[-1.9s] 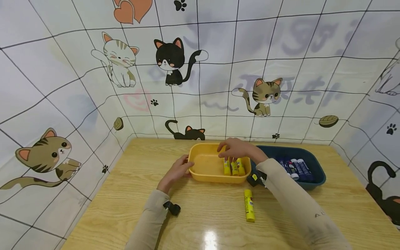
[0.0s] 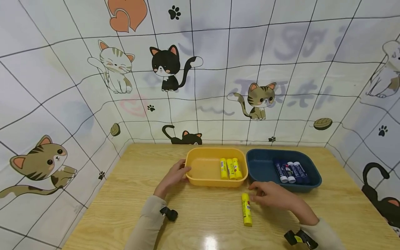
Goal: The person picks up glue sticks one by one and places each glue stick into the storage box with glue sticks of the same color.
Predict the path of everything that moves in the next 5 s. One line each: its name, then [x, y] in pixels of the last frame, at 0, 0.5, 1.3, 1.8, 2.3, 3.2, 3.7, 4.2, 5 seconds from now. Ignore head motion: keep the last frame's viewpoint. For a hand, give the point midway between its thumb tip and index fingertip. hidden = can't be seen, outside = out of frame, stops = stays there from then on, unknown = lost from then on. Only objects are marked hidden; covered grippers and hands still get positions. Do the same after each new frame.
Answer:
yellow glue stick: [247, 209] [247, 209] [247, 209] [249, 209] [250, 207] [251, 205] [252, 203] [251, 202] [246, 197]
right hand: [251, 196] [249, 197] [245, 201] [246, 202] [246, 202] [246, 200] [246, 198] [246, 196] [241, 189]

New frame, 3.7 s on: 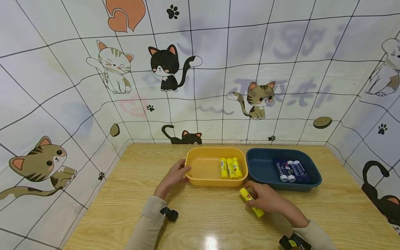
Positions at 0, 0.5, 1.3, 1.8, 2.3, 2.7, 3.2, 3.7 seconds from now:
yellow glue stick: [252, 203] [251, 201] [246, 196] [237, 179] [230, 165] [224, 159] [221, 157] hidden
right hand: [246, 198] [246, 196] [241, 188] [235, 170] [228, 157] [224, 152] [221, 149] unknown

